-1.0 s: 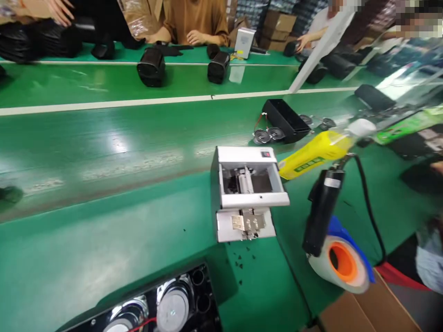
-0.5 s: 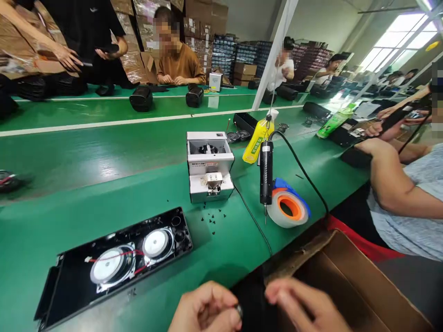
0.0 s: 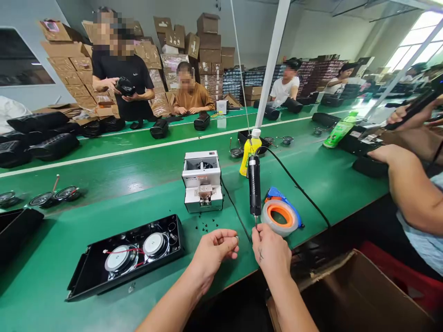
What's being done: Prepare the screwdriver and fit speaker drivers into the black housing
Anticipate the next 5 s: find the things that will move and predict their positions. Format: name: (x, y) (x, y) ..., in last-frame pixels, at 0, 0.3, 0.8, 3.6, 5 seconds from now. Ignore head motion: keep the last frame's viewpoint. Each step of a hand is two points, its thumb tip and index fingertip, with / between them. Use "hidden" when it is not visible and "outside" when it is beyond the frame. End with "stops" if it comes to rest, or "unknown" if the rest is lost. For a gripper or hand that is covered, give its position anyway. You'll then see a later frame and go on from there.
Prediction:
black electric screwdriver: (255, 186) (243, 199) (236, 203) stops
small metal ring magnet: (236, 240) (226, 238) (230, 252) (224, 284) (229, 251)
crumpled tape scrap: hidden hidden hidden (237, 297) (286, 289)
left hand: (238, 235)/(235, 239) (233, 236)/(231, 243) (234, 246)/(229, 251) (222, 282)/(223, 286) (230, 249)/(230, 255)
right hand: (253, 232)/(258, 234) (238, 247)/(242, 258) (234, 256)/(234, 260) (234, 289)/(228, 298) (282, 294)/(287, 306)

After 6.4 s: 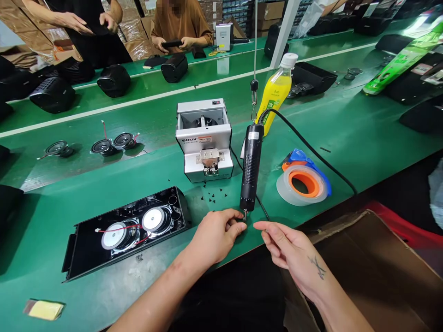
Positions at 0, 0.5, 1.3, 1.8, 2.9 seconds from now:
black electric screwdriver: (251, 169) (252, 169) (251, 175) (250, 174) (251, 178)
small metal ring magnet: (244, 219) (245, 220) (246, 227) (245, 229) (246, 233)
left hand: (244, 223)/(246, 223) (243, 221)/(245, 225) (242, 230)/(244, 235) (240, 231)/(241, 242) (241, 235)/(246, 234)
right hand: (266, 223)/(256, 229) (251, 223)/(249, 220) (248, 228)/(245, 232) (251, 230)/(247, 237) (250, 236)/(248, 236)

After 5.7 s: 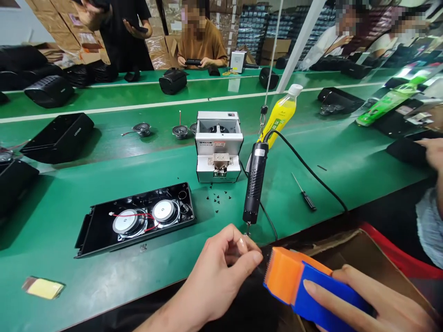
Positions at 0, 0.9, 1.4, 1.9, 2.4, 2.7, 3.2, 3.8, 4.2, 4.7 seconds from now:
blue and orange tape dispenser: hidden (334, 251) (287, 192) (294, 194) stops

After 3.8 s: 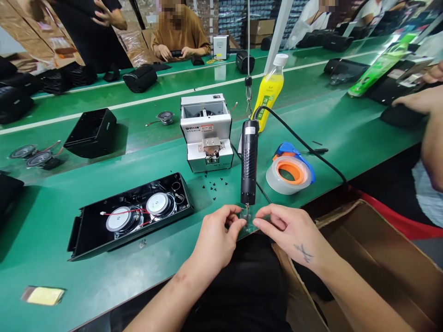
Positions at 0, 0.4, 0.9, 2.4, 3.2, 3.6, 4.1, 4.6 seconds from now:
small metal ring magnet: (248, 216) (248, 216) (248, 216) hidden (236, 225) (243, 227) (253, 229) (267, 233)
strip of clear tape: (249, 223) (249, 222) (249, 222) (252, 215) (243, 222) (234, 220) (245, 225) (249, 215)
left hand: (243, 219)/(244, 214) (242, 217)/(245, 212) (241, 217)/(244, 212) (247, 215)/(251, 221) (242, 226)/(236, 224) (234, 223)/(233, 217) (242, 228)/(242, 217) (228, 216)/(235, 210)
right hand: (254, 221)/(260, 222) (254, 217)/(258, 222) (253, 213)/(258, 219) (258, 211)/(259, 217) (251, 218)/(252, 222) (242, 213)/(242, 214) (259, 197)/(252, 215) (258, 187)/(253, 207)

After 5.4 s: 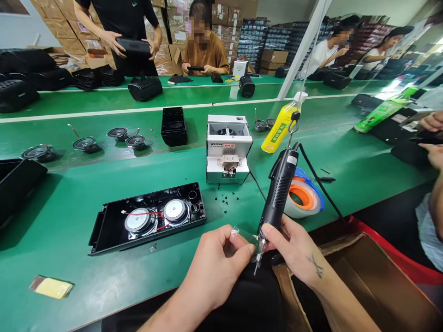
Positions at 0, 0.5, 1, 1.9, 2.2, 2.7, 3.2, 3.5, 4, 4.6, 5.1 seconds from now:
black electric screwdriver: (279, 192) (267, 189) (265, 187) (264, 191) (264, 190) (263, 193) (265, 195) (265, 197) (265, 195) (267, 198) (264, 203)
small metal ring magnet: (259, 257) (252, 253) (245, 249) hidden hidden hidden hidden hidden hidden hidden (251, 271)
strip of clear tape: (248, 238) (253, 244) (253, 254) (256, 254) (252, 255) (250, 250) (255, 259) (256, 260) (255, 259) (245, 250) (247, 263)
left hand: (255, 245)/(243, 255) (253, 254)/(256, 266) (260, 294)/(279, 302) (255, 259)/(248, 279) (243, 259)/(235, 274) (249, 256)/(244, 271) (259, 258)/(252, 254) (262, 260)/(254, 272) (262, 260)/(251, 265) (250, 260)/(236, 257) (255, 265)/(243, 266)
right hand: (260, 223)/(261, 229) (247, 219)/(254, 222) (247, 214)/(248, 219) (249, 216)/(248, 223) (247, 217)/(247, 223) (254, 256)/(252, 235) (264, 248)/(257, 258) (260, 244)/(248, 250) (271, 250)/(262, 253) (255, 257)/(243, 260) (253, 261)/(237, 265)

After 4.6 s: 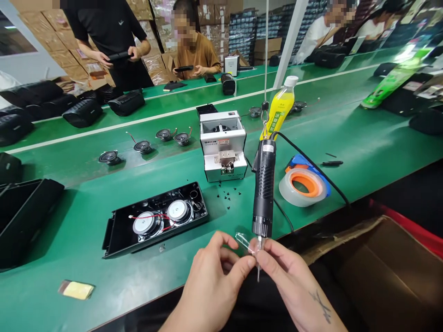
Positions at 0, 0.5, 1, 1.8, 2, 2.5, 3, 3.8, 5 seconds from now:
black electric screwdriver: (264, 189) (262, 194) (259, 195) (257, 194) (256, 192) (256, 193) (253, 192) (254, 192) hidden
small metal ring magnet: hidden (254, 263) (250, 262) (245, 260) (243, 259) (247, 267) (240, 267) hidden hidden
strip of clear tape: (247, 243) (249, 256) (246, 254) (244, 258) (243, 259) (247, 266) (240, 266) hidden hidden
left hand: (252, 253)/(239, 251) (254, 256)/(247, 259) (249, 256)/(239, 266) (248, 276)/(257, 263) (236, 266)/(238, 266) (256, 268)/(248, 294) (261, 288)/(247, 302) (228, 265)/(235, 283) unknown
right hand: (256, 249)/(246, 254) (255, 253)/(242, 259) (248, 246)/(238, 244) (253, 247)/(242, 243) (249, 242)/(236, 247) (254, 248)/(234, 262) (249, 249)/(236, 267) (242, 243)/(233, 255) unknown

